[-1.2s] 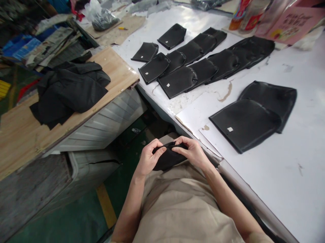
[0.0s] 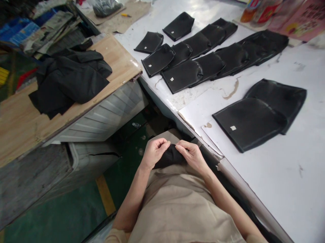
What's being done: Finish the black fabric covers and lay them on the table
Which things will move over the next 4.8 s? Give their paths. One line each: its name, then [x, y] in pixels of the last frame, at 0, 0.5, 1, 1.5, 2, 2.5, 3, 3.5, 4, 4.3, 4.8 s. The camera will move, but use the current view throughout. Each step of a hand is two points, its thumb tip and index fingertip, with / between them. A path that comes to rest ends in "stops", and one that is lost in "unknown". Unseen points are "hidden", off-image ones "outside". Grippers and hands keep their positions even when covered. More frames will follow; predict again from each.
left hand: [170, 142]/[167, 150] [171, 142]/[168, 148] [174, 145]/[171, 148] [174, 146]/[171, 148] [174, 147]/[172, 149] [175, 148]/[174, 150] [175, 146]/[175, 149] [179, 147]/[179, 149] [177, 147]/[174, 154] [177, 148]/[174, 154] [168, 145]/[165, 153]
right hand: [176, 146]/[177, 154] [173, 150]/[177, 150] [174, 152]/[175, 153] [177, 144]/[178, 145] [176, 147]/[177, 142] [179, 147]/[178, 144] [179, 148]/[180, 149] [180, 145]/[180, 146] [179, 146]/[181, 149] [178, 148]/[181, 151] [177, 147]/[183, 153]

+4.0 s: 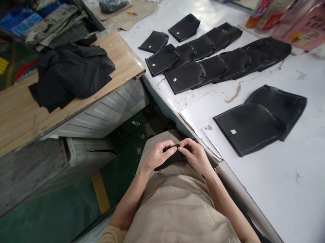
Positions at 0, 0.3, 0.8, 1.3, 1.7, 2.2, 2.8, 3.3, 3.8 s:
black fabric cover: [173, 157] [174, 158] [171, 159] [170, 156] [166, 154] [164, 153] [168, 151] [169, 151] [170, 158]
left hand: [178, 148]/[174, 154] [177, 148]/[174, 155] [168, 145]/[165, 153] [161, 141]/[160, 149] [154, 139]/[153, 147] [140, 136]/[142, 138] [145, 136]/[149, 141] [153, 138]/[148, 148] [161, 143]/[161, 147]
right hand: [179, 147]/[181, 149] [178, 148]/[181, 152] [177, 148]/[183, 153] [177, 146]/[183, 152] [175, 149]/[182, 152] [186, 140]/[185, 144] [192, 130]/[190, 142] [195, 129]/[197, 144] [186, 132]/[195, 147]

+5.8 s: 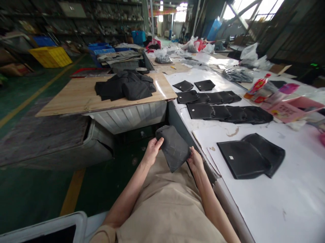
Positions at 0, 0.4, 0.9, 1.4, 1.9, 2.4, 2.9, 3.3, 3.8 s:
black fabric cover: [174, 147] [172, 155] [175, 134] hidden hidden hidden hidden hidden hidden
black fabric cover: [243, 159] [243, 159] [243, 159] [240, 155] [242, 155] [208, 162] [209, 169] [208, 173] [212, 175]
black fabric cover: [265, 150] [265, 150] [265, 150] [265, 150] [265, 150] [235, 151] [230, 157] stops
left hand: [165, 139]/[168, 138] [176, 144]/[173, 151] [167, 130]/[162, 137] [147, 88]/[147, 91] [204, 152]/[202, 155] [203, 152]/[202, 154] [200, 158]/[197, 162] [197, 159]/[195, 164] [199, 169]/[197, 169]
right hand: [192, 145]/[190, 147] [174, 135]/[179, 142] [199, 127]/[198, 129] [226, 159]/[228, 156] [231, 158]/[226, 159] [242, 153]/[237, 153] [234, 152]/[235, 150] [233, 153]/[235, 151] [216, 149]/[219, 143]

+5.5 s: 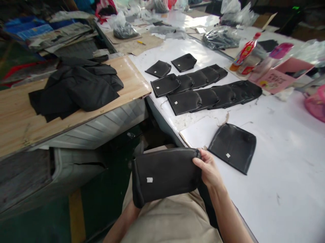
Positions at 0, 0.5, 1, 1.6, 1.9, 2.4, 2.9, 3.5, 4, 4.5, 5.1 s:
black fabric cover: [167, 174] [165, 165] [162, 163] [161, 160] [160, 161] [161, 163] [162, 164] [162, 162] [161, 168] [160, 172] [160, 172]
right hand: [193, 159]/[192, 158] [181, 151]/[181, 153] [189, 146]/[181, 147] [182, 148]/[183, 151] [179, 151]/[181, 152] [181, 149]/[183, 151] [181, 148]/[183, 151] [180, 149]/[183, 153] [169, 157]/[174, 159] [173, 159]/[178, 161] [166, 165]/[170, 163]

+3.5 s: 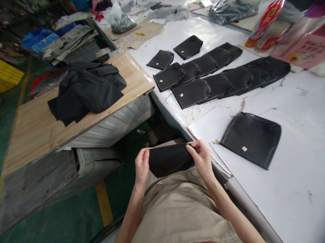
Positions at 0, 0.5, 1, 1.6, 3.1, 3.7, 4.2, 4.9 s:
black fabric cover: [170, 159] [169, 165] [169, 169] [169, 170] [169, 168] [172, 168] stops
left hand: [148, 150]/[151, 148] [170, 154]/[170, 158] [160, 162]/[156, 169] [170, 155]/[169, 162] [173, 156]/[171, 160] stops
right hand: [188, 145]/[192, 149] [177, 154]/[182, 156] [181, 156]/[186, 158] [174, 163]/[179, 160] [174, 161]/[177, 159] [178, 158]/[177, 153] [178, 159]/[178, 152] [178, 173]/[179, 164]

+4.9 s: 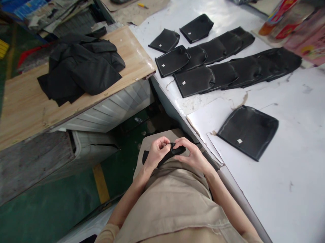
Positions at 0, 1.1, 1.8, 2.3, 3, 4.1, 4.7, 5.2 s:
left hand: [171, 145]/[169, 148] [173, 146]/[172, 148] [176, 149]/[170, 148] [177, 150]/[170, 148] [171, 151]/[162, 155] [172, 151]/[164, 155] [173, 150]/[165, 155] [177, 149]/[174, 156]
right hand: [174, 158]/[175, 150] [177, 145]/[179, 148] [178, 147]/[182, 149] [178, 146]/[180, 148] [184, 140]/[186, 143] [180, 147]/[183, 148] [178, 150]/[182, 149] [177, 151]/[178, 152]

